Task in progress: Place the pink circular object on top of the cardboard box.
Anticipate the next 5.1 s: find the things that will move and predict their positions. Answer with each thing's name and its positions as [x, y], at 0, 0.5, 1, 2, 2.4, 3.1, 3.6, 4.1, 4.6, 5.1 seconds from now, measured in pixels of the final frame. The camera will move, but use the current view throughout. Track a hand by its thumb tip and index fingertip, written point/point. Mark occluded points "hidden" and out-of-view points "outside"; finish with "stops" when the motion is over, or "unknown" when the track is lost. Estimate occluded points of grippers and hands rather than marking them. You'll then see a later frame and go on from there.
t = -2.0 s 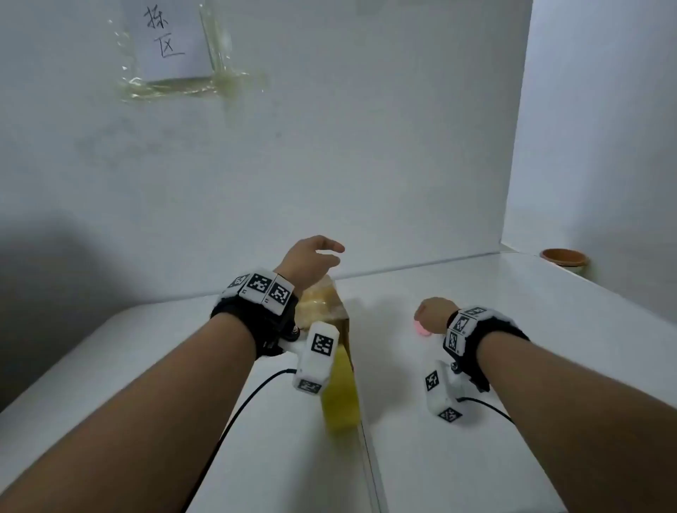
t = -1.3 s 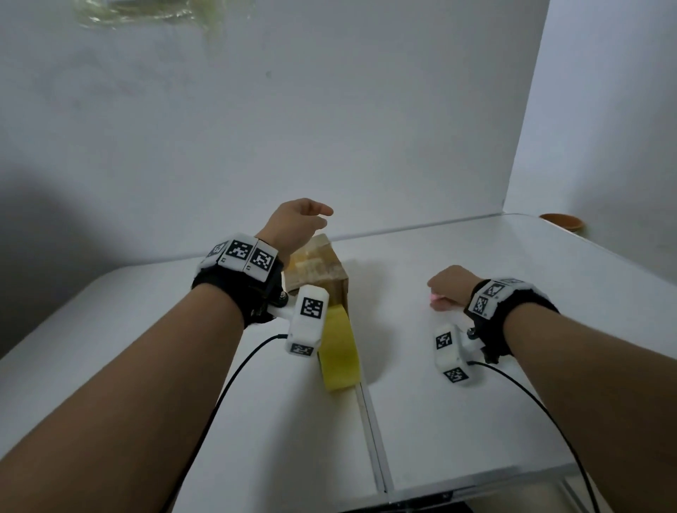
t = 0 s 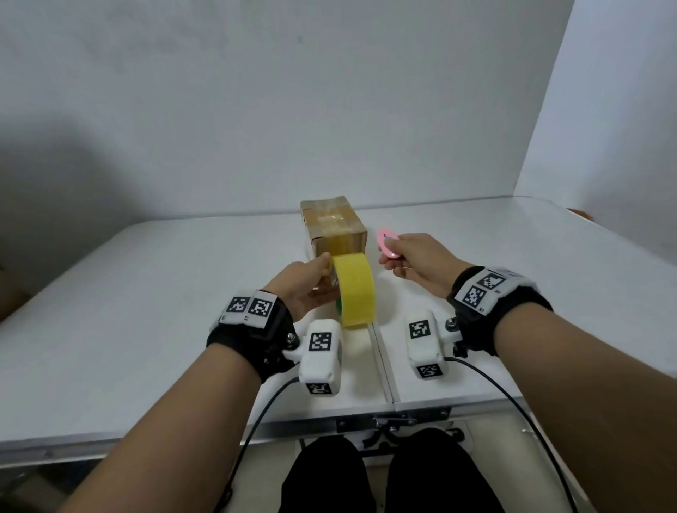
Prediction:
small pink round cutter: [388, 243] [358, 228] [356, 240] [351, 253] [350, 256] [354, 255] [352, 255] [354, 251] [346, 253] [337, 201]
yellow tape roll: [354, 289] [355, 290] [355, 296] [354, 299] [354, 300] [352, 300] [345, 303] [341, 304] [335, 317] [308, 297]
left hand: [330, 255]/[333, 274] [331, 248]/[341, 267] [357, 266]/[347, 262] [357, 269]/[359, 271] [357, 269]/[360, 272] [355, 269]/[360, 270] [350, 277]/[355, 271] [346, 271]/[353, 274] [342, 281]/[349, 284] [302, 252]/[303, 255]
right hand: [388, 243]/[379, 248] [354, 224]/[348, 225] [351, 241]/[350, 236] [347, 253]/[354, 248] [348, 256]/[355, 250] [358, 253]/[350, 237] [355, 250]/[364, 249] [355, 246]/[369, 246] [346, 251]/[357, 245] [339, 205]/[349, 218]

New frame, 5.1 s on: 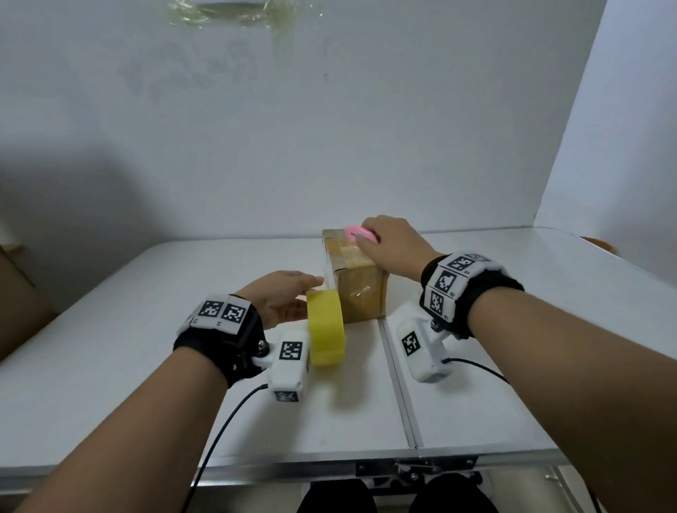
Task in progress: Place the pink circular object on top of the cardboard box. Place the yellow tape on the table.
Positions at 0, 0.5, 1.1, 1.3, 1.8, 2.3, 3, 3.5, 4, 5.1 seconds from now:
yellow tape roll: [326, 327] [293, 304] [299, 309] [300, 310] [302, 312] [304, 313] [306, 312] [307, 316] [291, 296] [429, 325]
left hand: [323, 283]/[324, 285] [301, 258]/[311, 254] [323, 274]/[348, 250] [322, 275]/[349, 251] [322, 278]/[347, 251] [321, 280]/[347, 252] [322, 282]/[347, 252] [322, 284]/[349, 252] [304, 247]/[301, 210] [436, 283]/[429, 255]
right hand: [362, 238]/[371, 251] [360, 235]/[363, 230] [361, 281]/[368, 279] [354, 281]/[368, 272] [361, 296]/[372, 274] [348, 294]/[361, 277] [372, 300]/[373, 284] [354, 301]/[374, 276] [406, 290]/[386, 274] [442, 281]/[439, 285]

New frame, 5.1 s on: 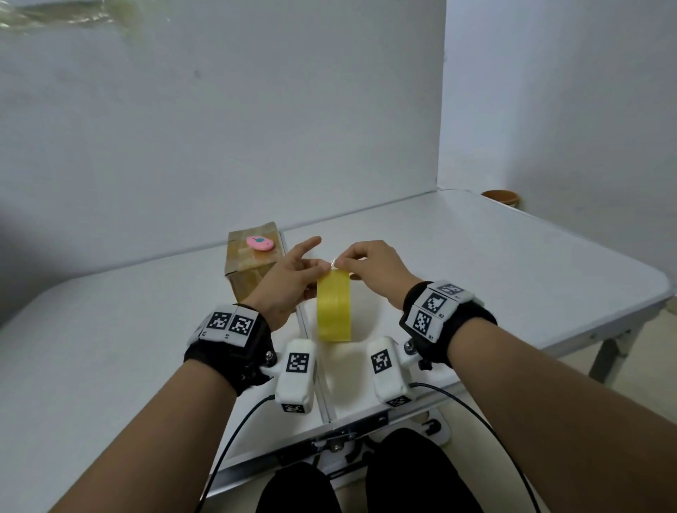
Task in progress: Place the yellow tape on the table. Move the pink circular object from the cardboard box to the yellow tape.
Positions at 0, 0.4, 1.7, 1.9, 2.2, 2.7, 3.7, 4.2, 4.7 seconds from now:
yellow tape roll: [333, 305] [334, 310] [334, 312] [333, 313] [332, 314] [331, 313] [342, 323] [367, 272] [361, 260]
left hand: [330, 264]/[323, 238] [327, 270]/[324, 259] [321, 267]/[328, 262] [322, 268]/[325, 258] [324, 265]/[327, 260] [327, 264]/[327, 269] [328, 286]/[330, 275] [298, 241]/[316, 234] [266, 221]/[280, 211]
right hand: [337, 261]/[336, 265] [333, 260]/[331, 267] [343, 261]/[342, 254] [339, 263]/[331, 262] [337, 264]/[330, 260] [329, 266]/[336, 272] [336, 275]/[345, 270] [365, 260]/[366, 242] [364, 254]/[360, 243]

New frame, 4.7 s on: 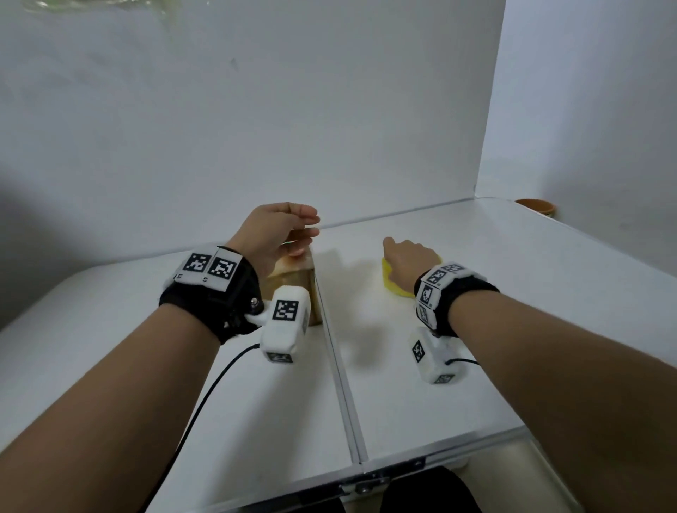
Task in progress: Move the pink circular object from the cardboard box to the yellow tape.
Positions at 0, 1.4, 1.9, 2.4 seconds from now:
small pink round cutter: hidden [270, 247] [371, 244] [427, 255]
left hand: [299, 226]/[315, 216] [192, 275]/[213, 260] [270, 238]/[297, 232] [366, 257]/[386, 250]
right hand: [399, 266]/[395, 254] [286, 239]/[274, 235] [386, 237]/[375, 228] [436, 251]/[425, 247]

